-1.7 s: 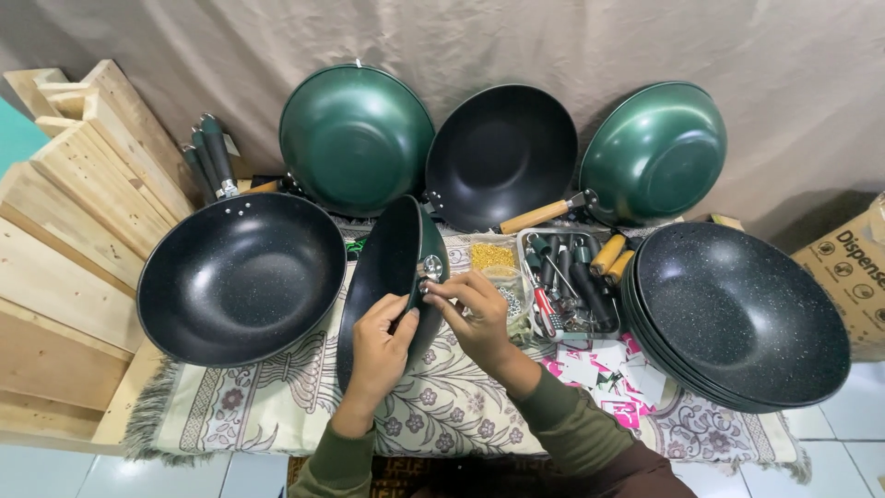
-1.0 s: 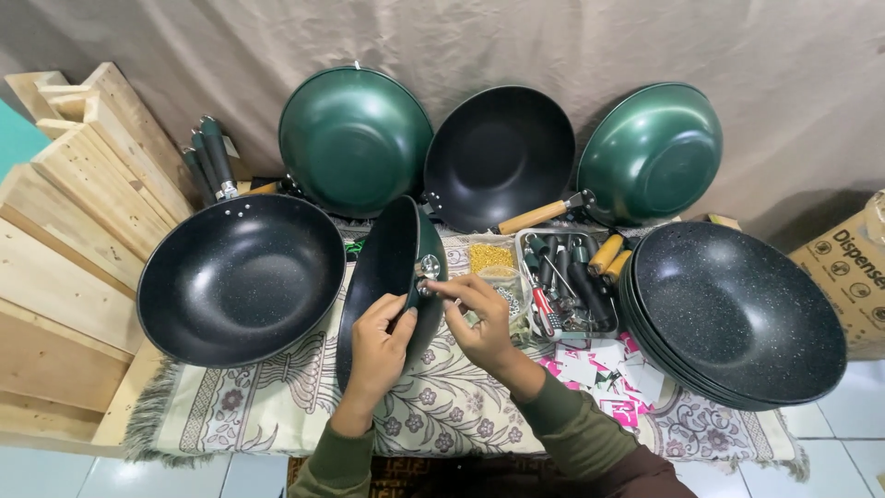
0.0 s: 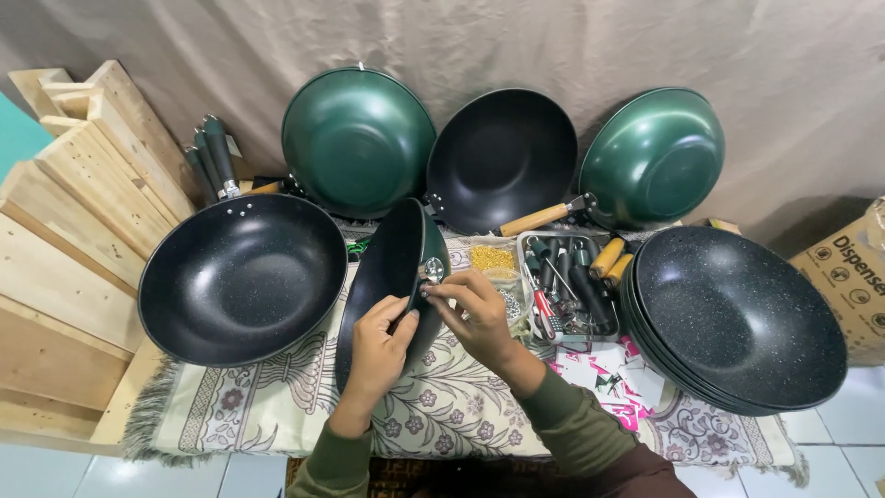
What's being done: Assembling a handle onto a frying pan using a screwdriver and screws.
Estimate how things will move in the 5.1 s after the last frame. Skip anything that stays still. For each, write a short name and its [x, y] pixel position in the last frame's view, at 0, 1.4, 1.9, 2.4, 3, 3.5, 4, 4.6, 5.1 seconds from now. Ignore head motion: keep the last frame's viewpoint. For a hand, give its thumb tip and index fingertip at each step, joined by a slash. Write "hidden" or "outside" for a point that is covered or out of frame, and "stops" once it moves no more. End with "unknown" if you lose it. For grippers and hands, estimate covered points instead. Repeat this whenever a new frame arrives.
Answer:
round clear plastic cup of screws: [509, 303] [509, 303] [509, 303] [509, 303] [509, 303] [509, 303] [509, 303] [475, 297] [452, 249]
left hand: [415, 309]/[428, 299] [417, 317]/[421, 294] [416, 319]/[417, 294] [416, 319]/[415, 293] [415, 320]/[415, 293] [414, 319]/[416, 292] [414, 318]/[414, 292] [409, 320]/[406, 287] [409, 325]/[407, 289]
right hand: [429, 292]/[426, 287] [430, 292]/[427, 289] [438, 289]/[429, 291] [430, 298]/[430, 289] [426, 296]/[428, 292] [434, 293]/[429, 295] [432, 299]/[432, 291] [481, 313]/[480, 317] [438, 270]/[447, 270]

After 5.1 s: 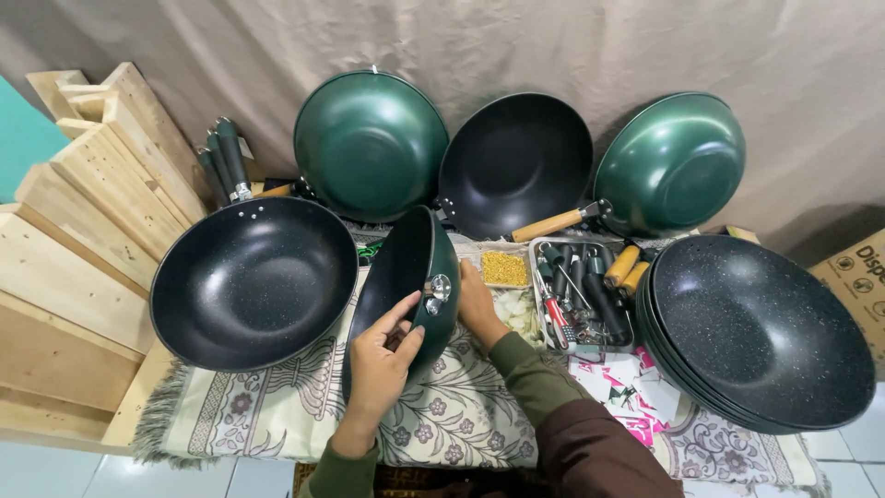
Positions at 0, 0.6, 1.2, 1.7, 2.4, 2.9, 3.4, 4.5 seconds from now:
green wok with black speckled interior and metal handle bracket: [401, 295] [412, 302] [462, 336] [481, 379] [472, 369] stops
screwdriver with red, white and black handle: [555, 313] [555, 313] hidden hidden hidden hidden [554, 299] [452, 331]
left hand: [420, 336]/[418, 299] [451, 331]/[450, 300] [539, 367]/[549, 342] [436, 306]/[423, 265] [400, 303]/[407, 282] [404, 299]/[405, 275] [547, 303]/[548, 288] [452, 319]/[453, 321]
right hand: [448, 278]/[457, 278] [482, 297]/[483, 268] [541, 319]/[545, 324] [495, 297]/[494, 280] [505, 288]/[504, 275] [511, 292]/[510, 273] [558, 311]/[562, 309] [445, 336]/[455, 333]

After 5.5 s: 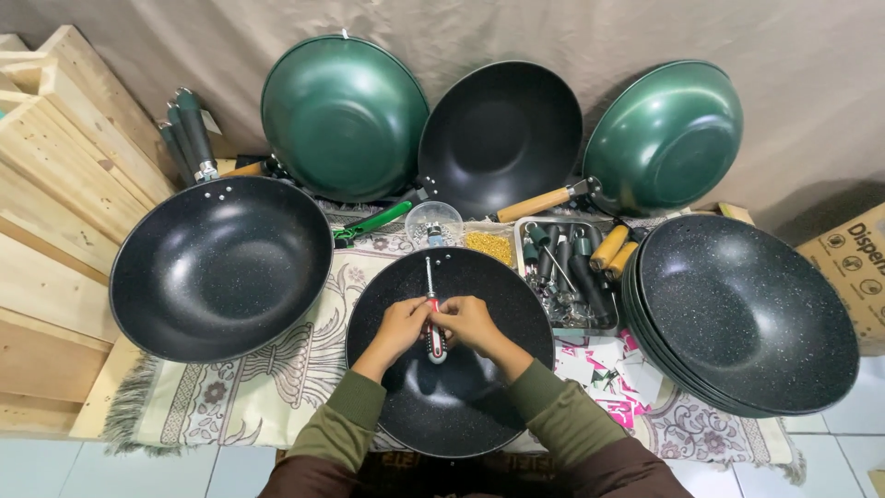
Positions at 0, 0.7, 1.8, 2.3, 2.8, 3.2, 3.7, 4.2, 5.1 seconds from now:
left hand: [433, 306]/[431, 303] [448, 331]/[441, 305] [456, 342]/[438, 308] [452, 338]/[437, 306] [453, 339]/[439, 309] [452, 341]/[439, 306] [451, 337]/[438, 305] [448, 344]/[439, 309] [448, 351]/[439, 308]

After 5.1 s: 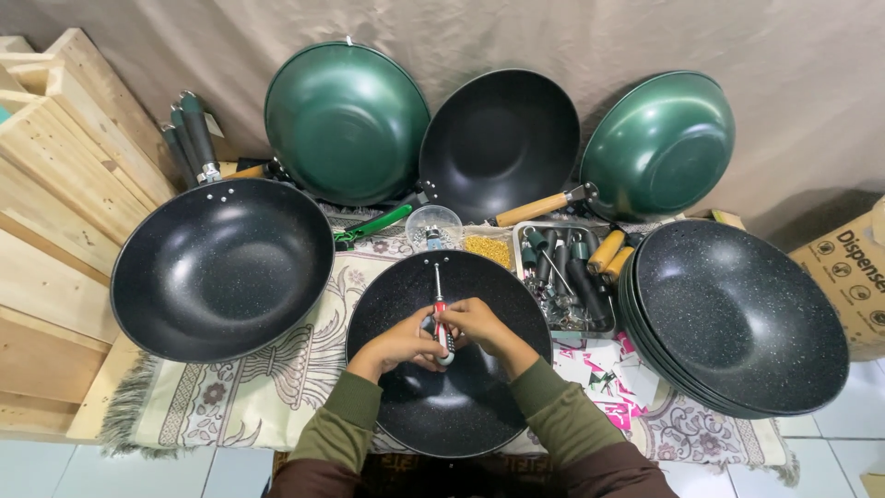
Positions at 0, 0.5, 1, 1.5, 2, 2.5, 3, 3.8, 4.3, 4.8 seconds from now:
left hand: [446, 352]/[437, 309] [449, 347]/[432, 302] [451, 346]/[435, 298] [454, 345]/[434, 294] [452, 343]/[430, 292] [453, 342]/[429, 295] [453, 349]/[431, 295] stops

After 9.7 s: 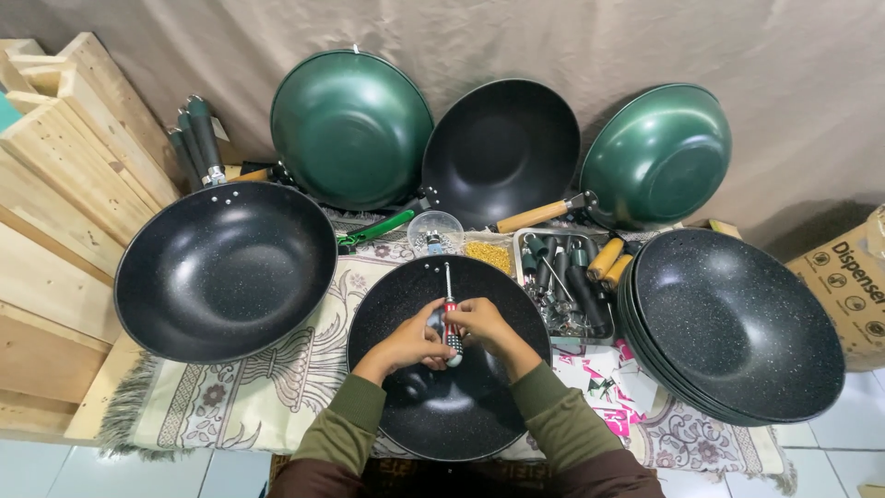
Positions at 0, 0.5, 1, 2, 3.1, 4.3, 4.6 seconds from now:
green wok with black speckled interior and metal handle bracket: [449, 357] [449, 357] [449, 357] [449, 357] [421, 375] [406, 367] [405, 366]
screwdriver with red, white and black handle: [452, 317] [447, 315] [448, 317] [555, 274] [549, 297] [549, 297] hidden
left hand: [454, 358]/[444, 304] [453, 355]/[441, 302] [455, 351]/[439, 298] [550, 319]/[540, 267] [523, 425]/[529, 402] [524, 297]/[527, 278] [572, 307]/[570, 287]
right hand: [443, 315]/[452, 323] [442, 311]/[447, 320] [439, 312]/[447, 320] [541, 282]/[552, 270] [500, 306]/[498, 296] [546, 303]/[550, 303] [575, 308]/[584, 288]

